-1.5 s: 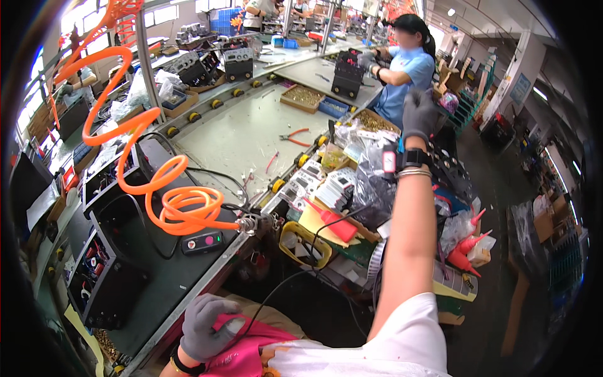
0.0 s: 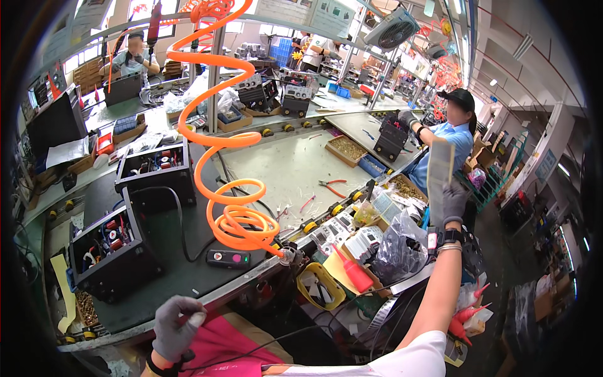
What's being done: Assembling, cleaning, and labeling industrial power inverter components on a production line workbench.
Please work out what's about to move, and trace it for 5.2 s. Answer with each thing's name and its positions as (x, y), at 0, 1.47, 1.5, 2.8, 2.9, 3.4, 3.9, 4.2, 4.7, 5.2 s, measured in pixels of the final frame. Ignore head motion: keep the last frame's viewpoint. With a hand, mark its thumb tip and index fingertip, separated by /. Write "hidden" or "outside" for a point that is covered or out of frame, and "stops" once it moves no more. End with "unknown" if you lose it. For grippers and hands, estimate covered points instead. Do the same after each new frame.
yellow strip of silver labels: (440, 174) (148, 337) (152, 345) (163, 351) (162, 351) (161, 352) (162, 341) (151, 305) (169, 314) (171, 308)
small silver sticker: hidden (154, 286) (152, 282) (133, 277) (133, 278) (124, 272) stops
left hand: (202, 317)/(200, 310) (134, 314)/(133, 308) (133, 311)/(141, 313) (139, 314)/(144, 308) (140, 315)/(144, 309) (142, 316)/(144, 307) (146, 311)/(138, 295) (151, 312)/(143, 294) (175, 308)/(160, 293) (173, 303)/(160, 287)
right hand: (445, 183)/(444, 181) (173, 271)/(169, 270) (173, 266)/(169, 265) (147, 272)/(147, 270) (146, 273)/(148, 271) (145, 273)/(147, 270) (152, 312)/(154, 314) (160, 273)/(145, 263) (172, 296)/(157, 281) (175, 289)/(162, 279)

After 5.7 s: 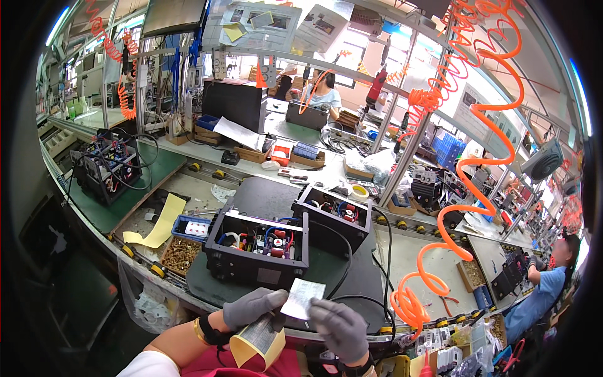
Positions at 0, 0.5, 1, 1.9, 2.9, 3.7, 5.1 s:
black open inverter chassis with purple board: (257, 247) (257, 247) (247, 255) (238, 262) (251, 256) (271, 263) (260, 286)
yellow strip of silver labels: (258, 341) (270, 331) (234, 321) (220, 326) (248, 327) (505, 322) hidden
small silver sticker: (302, 299) (335, 283) (366, 239) (336, 245) (342, 241) stops
left hand: (286, 304)/(293, 317) (298, 295)/(303, 281) (247, 288)/(242, 282) (234, 303)/(227, 295) (268, 300)/(262, 286) (252, 248)/(240, 224) (206, 296)/(193, 268)
right hand: (318, 320)/(314, 309) (336, 288)/(332, 284) (374, 239)/(370, 240) (340, 247)/(340, 248) (330, 260)/(327, 257) (521, 321)/(530, 306) (365, 221)/(374, 219)

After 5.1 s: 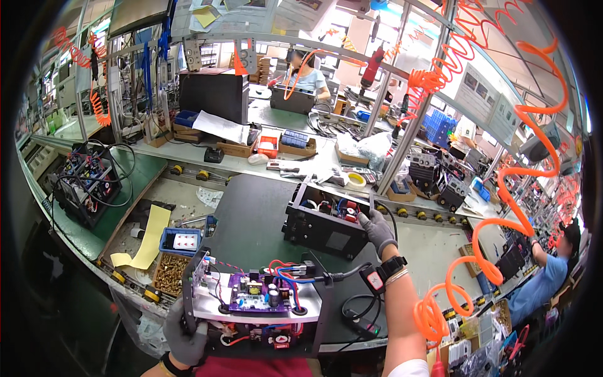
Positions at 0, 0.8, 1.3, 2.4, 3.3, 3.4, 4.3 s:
black open inverter chassis with purple board: (256, 306) (259, 336) (281, 319) (293, 289) (316, 299) (312, 294) (341, 264)
black open inverter chassis with purple board: (328, 219) (310, 229) (289, 230) (264, 220) (235, 240) (233, 240) (251, 248)
left hand: (201, 326)/(181, 299) (213, 340)/(202, 320) (230, 335)/(227, 316) (226, 195)/(236, 190) (202, 288)/(188, 259) (202, 291)/(183, 260) (237, 294)/(205, 256)
right hand: (360, 214)/(368, 210) (337, 263)/(360, 243) (392, 270)/(389, 259) (352, 277)/(360, 266) (280, 371)/(278, 365) (285, 355)/(276, 353) (352, 300)/(391, 284)

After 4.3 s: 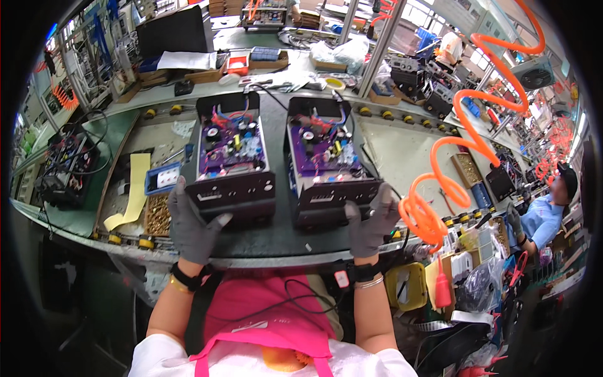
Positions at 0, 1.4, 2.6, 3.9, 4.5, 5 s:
white ZX7-315 front panel decal: hidden hidden (307, 251) (325, 245) (329, 250) (341, 204)
white decal backing paper: hidden hidden hidden (271, 253) (284, 249) (294, 247)
left hand: (225, 213)/(186, 179) (228, 199)/(237, 196) (320, 281)/(328, 274) (256, 254)/(253, 246) (320, 283)/(315, 269) (303, 211)/(300, 213)
right hand: (346, 203)/(386, 183) (471, 254)/(481, 247) (324, 290)/(326, 278) (358, 246)/(353, 239) (347, 280)/(342, 264) (379, 205)/(374, 204)

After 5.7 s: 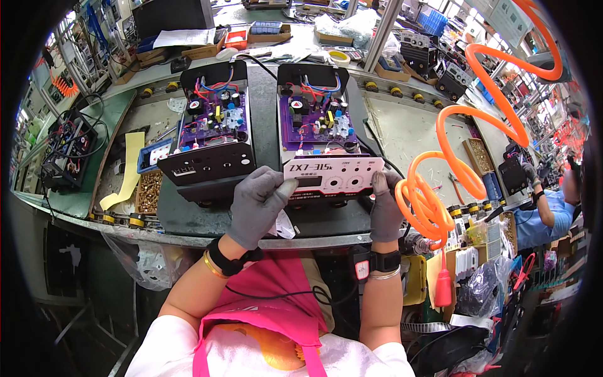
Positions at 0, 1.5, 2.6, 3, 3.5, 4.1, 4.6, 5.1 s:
white ZX7-315 front panel decal: hidden hidden hidden (472, 258) (310, 253) (253, 224) (253, 226) (251, 216)
white decal backing paper: (283, 226) (277, 225) (258, 273) (255, 280) (262, 329) (265, 302) (260, 306) (260, 298)
left hand: (293, 184)/(288, 187) (292, 185)/(283, 187) (267, 228)/(273, 224) (271, 236)/(277, 233) (265, 287)/(285, 272) (248, 247)/(259, 243) (247, 245)/(258, 244) (260, 237)/(271, 235)
right hand: (374, 176)/(375, 176) (367, 175)/(372, 175) (471, 262)/(485, 255) (475, 263)/(476, 259) (292, 312)/(284, 288) (270, 273)/(268, 240) (267, 274)/(263, 242) (272, 262)/(271, 232)

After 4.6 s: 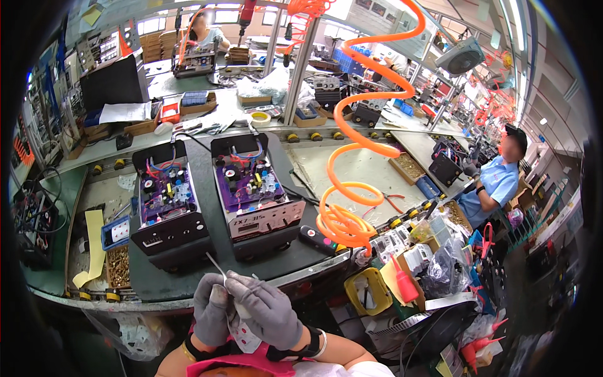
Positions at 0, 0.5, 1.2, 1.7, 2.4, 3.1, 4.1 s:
white ZX7-315 front panel decal: (220, 270) (217, 264) (194, 263) (192, 271) (219, 273) (188, 249) (184, 234)
white decal backing paper: (244, 335) (242, 328) (228, 317) (210, 325) (181, 347) (166, 301) (165, 281)
white decal backing paper: hidden hidden (227, 277) (214, 302) (178, 313) (168, 296) (166, 276)
left hand: (219, 286)/(228, 286) (228, 278)/(236, 276) (221, 286)/(226, 287) (215, 295)/(203, 284) (191, 308)/(170, 278) (155, 261)/(157, 265) (152, 244)/(156, 244)
right hand: (241, 307)/(231, 280) (242, 296)/(235, 272) (239, 283)/(230, 270) (223, 287)/(223, 280) (246, 268)/(250, 266) (219, 239)/(218, 241) (216, 221)/(217, 228)

